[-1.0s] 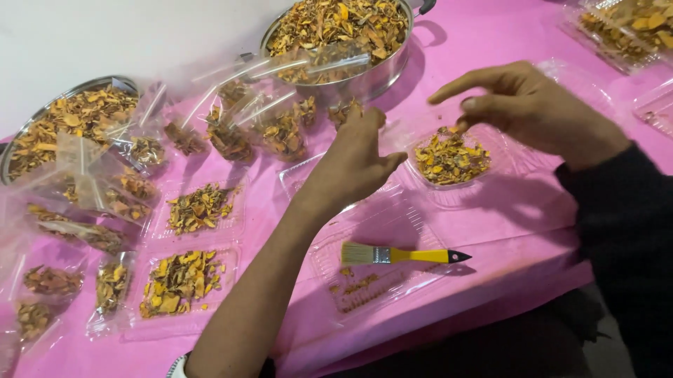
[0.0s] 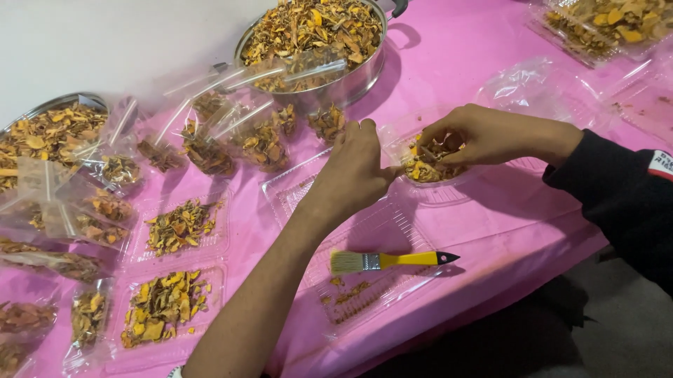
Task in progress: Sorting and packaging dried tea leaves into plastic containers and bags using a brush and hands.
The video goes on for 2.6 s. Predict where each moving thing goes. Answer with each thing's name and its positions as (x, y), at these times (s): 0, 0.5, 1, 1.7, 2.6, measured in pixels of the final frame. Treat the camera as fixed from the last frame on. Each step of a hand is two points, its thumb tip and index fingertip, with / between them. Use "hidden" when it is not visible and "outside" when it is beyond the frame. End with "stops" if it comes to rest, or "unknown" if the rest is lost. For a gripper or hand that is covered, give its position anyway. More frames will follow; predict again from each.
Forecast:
small clear plastic bag: (388, 147) (396, 143) (405, 130) (406, 132) (393, 144)
pinch of dried tea leaves: (440, 148) (442, 127) (419, 104) (415, 114) (398, 152)
left hand: (401, 176)/(377, 142) (414, 169)/(386, 147) (427, 148)/(399, 117) (428, 146)/(400, 107) (406, 168)/(378, 125)
right hand: (442, 163)/(419, 152) (444, 145)/(422, 132) (421, 120)/(405, 98) (428, 103)/(406, 77) (440, 175)/(411, 137)

